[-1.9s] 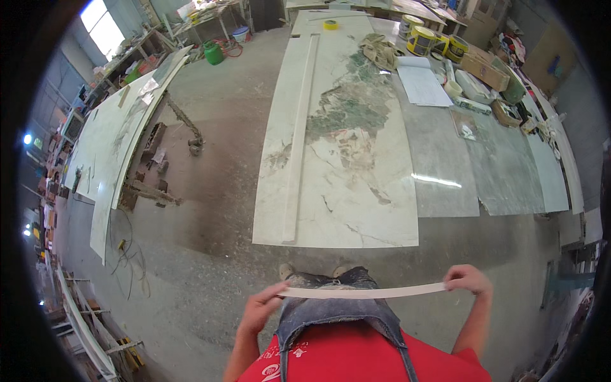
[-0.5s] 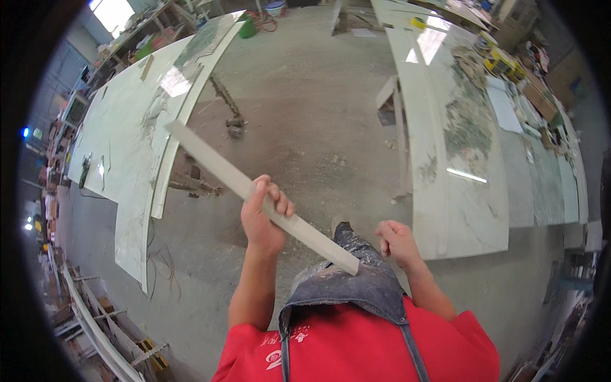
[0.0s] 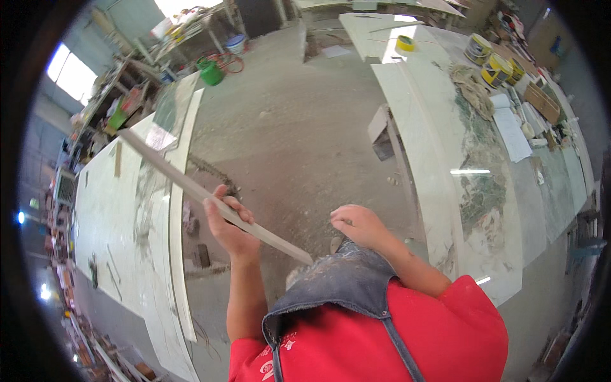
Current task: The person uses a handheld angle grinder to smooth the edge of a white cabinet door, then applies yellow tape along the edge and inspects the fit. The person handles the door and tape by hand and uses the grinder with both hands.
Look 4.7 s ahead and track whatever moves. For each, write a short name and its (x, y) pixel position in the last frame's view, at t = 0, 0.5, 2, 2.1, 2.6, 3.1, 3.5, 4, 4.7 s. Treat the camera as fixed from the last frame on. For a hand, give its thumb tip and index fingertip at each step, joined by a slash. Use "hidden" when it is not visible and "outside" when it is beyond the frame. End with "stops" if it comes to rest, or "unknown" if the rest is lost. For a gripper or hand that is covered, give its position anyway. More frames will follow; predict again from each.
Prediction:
narrow white stone strip: (218, 205) (280, 68) (352, 48) (352, 48) (351, 48) (350, 44) (357, 29) (397, 44) (484, 148)
left hand: (209, 201)/(226, 190) (265, 52)/(275, 57) (343, 30)/(346, 34) (344, 30)/(346, 35) (344, 32)/(346, 37) (345, 25)/(349, 31) (365, 16)/(369, 20) (399, 46)/(401, 52) (455, 132)/(464, 139)
right hand: (337, 226)/(331, 216) (330, 115)/(332, 111) (362, 72)/(371, 80) (362, 72)/(371, 81) (363, 77)/(372, 85) (360, 78)/(367, 85) (349, 54)/(351, 58) (339, 58)/(340, 62) (294, 167)/(293, 169)

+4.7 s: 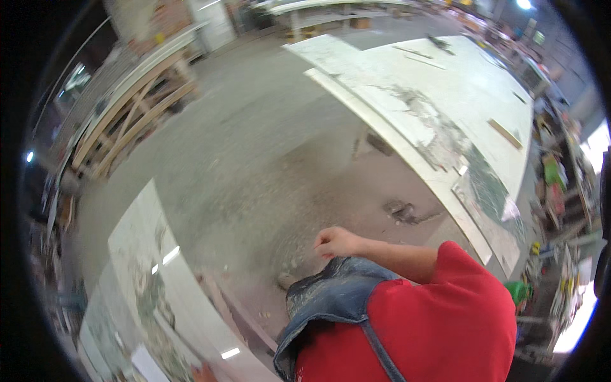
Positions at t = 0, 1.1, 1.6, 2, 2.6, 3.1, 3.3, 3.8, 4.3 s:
angle grinder: (439, 44) (439, 44) (439, 44) (439, 44) (439, 44) (453, 64) (454, 65) (359, 27) (254, 40)
right hand: (324, 249)/(325, 249) (253, 83)/(253, 85) (272, 53)/(272, 54) (294, 42)/(295, 43) (343, 37)/(346, 42) (351, 33)/(350, 40) (350, 31)/(349, 38) (311, 40)/(312, 45) (254, 42)/(258, 48)

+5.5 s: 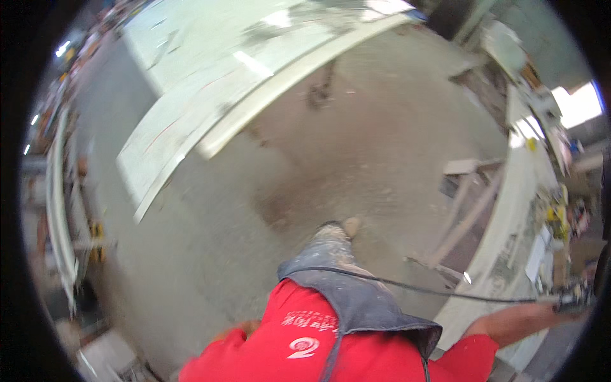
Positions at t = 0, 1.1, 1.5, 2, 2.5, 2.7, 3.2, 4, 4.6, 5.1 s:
angle grinder: (573, 298) (522, 65) (495, 38) (466, 20) (478, 18) (478, 20) (492, 44) (488, 46) (489, 51) (486, 52)
white panel's folding edge strip: hidden hidden hidden (477, 91) (477, 91) (477, 91) (473, 84) (468, 74) stops
left hand: (257, 328)/(255, 329) (404, 127)/(399, 133) (417, 76)/(410, 80) (486, 32)/(473, 28) (488, 32)/(478, 30) (484, 42)/(478, 42) (488, 64)/(481, 67) (483, 56)/(479, 57) stops

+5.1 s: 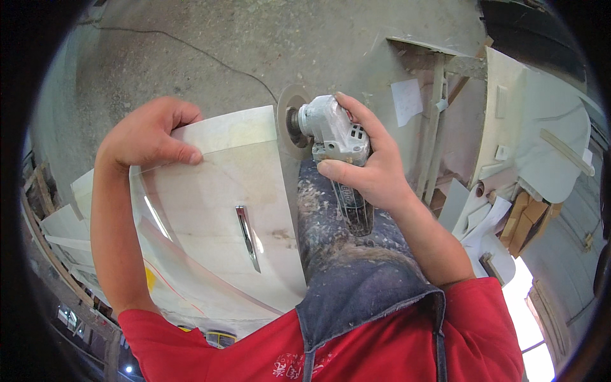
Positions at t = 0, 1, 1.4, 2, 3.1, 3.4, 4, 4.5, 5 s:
angle grinder: (341, 158) (340, 148) (336, 154) (340, 153) (330, 154) (331, 132) (364, 178) (361, 173) (358, 180)
white panel's folding edge strip: (186, 139) (183, 144) (183, 145) (183, 148) (178, 154) (175, 154) (154, 164) (148, 168) (149, 167)
left hand: (198, 165)/(195, 145) (199, 169)/(197, 149) (200, 168)/(197, 149) (198, 170)/(197, 150) (196, 172)/(194, 153) (194, 171)/(193, 153) (185, 172)/(172, 158) (191, 172)/(175, 157) (194, 173)/(176, 160)
right hand: (322, 170)/(339, 97) (323, 154)/(335, 90) (322, 171)/(331, 101) (324, 167)/(336, 96) (316, 174)/(324, 103) (314, 130)/(327, 78) (361, 148)/(319, 131) (358, 152)/(309, 129) (350, 156)/(305, 139)

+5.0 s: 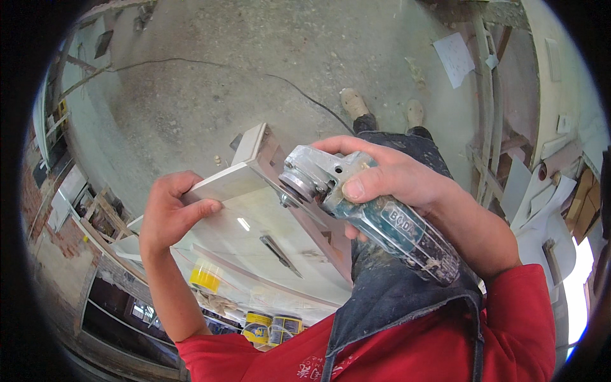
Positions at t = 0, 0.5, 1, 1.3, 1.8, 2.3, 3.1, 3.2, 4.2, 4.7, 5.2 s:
angle grinder: (368, 204) (374, 214) (364, 200) (368, 204) (372, 202) (366, 203) (404, 195) (410, 193) (488, 110) hidden hidden
white panel's folding edge strip: (194, 192) (194, 193) (194, 194) (194, 195) (195, 193) (194, 194) (199, 189) (199, 189) (201, 237) (193, 235) (193, 235)
left hand: (220, 208)/(205, 197) (220, 208)/(205, 197) (220, 208)/(205, 197) (220, 208)/(206, 198) (219, 208)/(204, 197) (220, 208)/(206, 197) (223, 212)/(207, 193) (224, 213)/(210, 192) (313, 176)/(293, 175) (300, 180)/(294, 182) unknown
right hand: (345, 190)/(313, 160) (348, 199)/(318, 169) (341, 186)/(309, 156) (343, 191)/(313, 160) (348, 188)/(319, 160) (342, 191)/(310, 159) (394, 167)/(361, 144) (400, 165)/(366, 142) (474, 32)/(417, 37) unknown

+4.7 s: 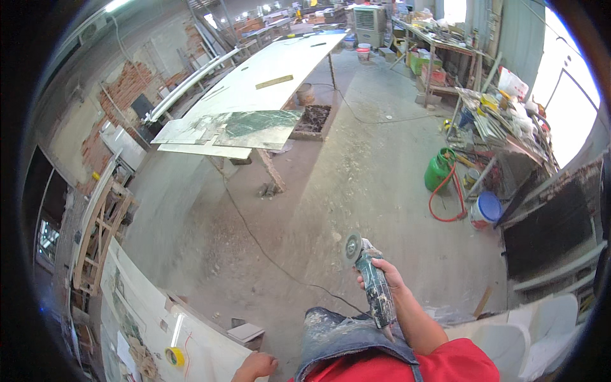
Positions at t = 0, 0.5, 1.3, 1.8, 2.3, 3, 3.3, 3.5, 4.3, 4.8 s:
angle grinder: (374, 282) (372, 192) (319, 85) (282, 96) (279, 98) (278, 90) stops
yellow tape roll: (175, 356) (175, 356) (175, 356) (175, 356) (175, 356) (175, 356) (175, 356) (175, 356) (175, 356) (184, 365)
left hand: (277, 363)/(272, 362) (334, 217)/(333, 205) (295, 112)/(289, 110) (323, 166)/(320, 176) (340, 181)/(336, 193) (375, 249)/(372, 263) (381, 284)/(378, 296) (374, 337)/(371, 348) (188, 371)/(175, 366) (200, 375)/(193, 374)
right hand: (374, 259)/(359, 264) (373, 176)/(366, 181) (322, 80)/(315, 87) (283, 91)/(281, 99) (299, 100)/(290, 93) (267, 146)/(260, 146) (273, 274)/(265, 280) (260, 350)/(248, 353) (240, 373)/(234, 371) outside

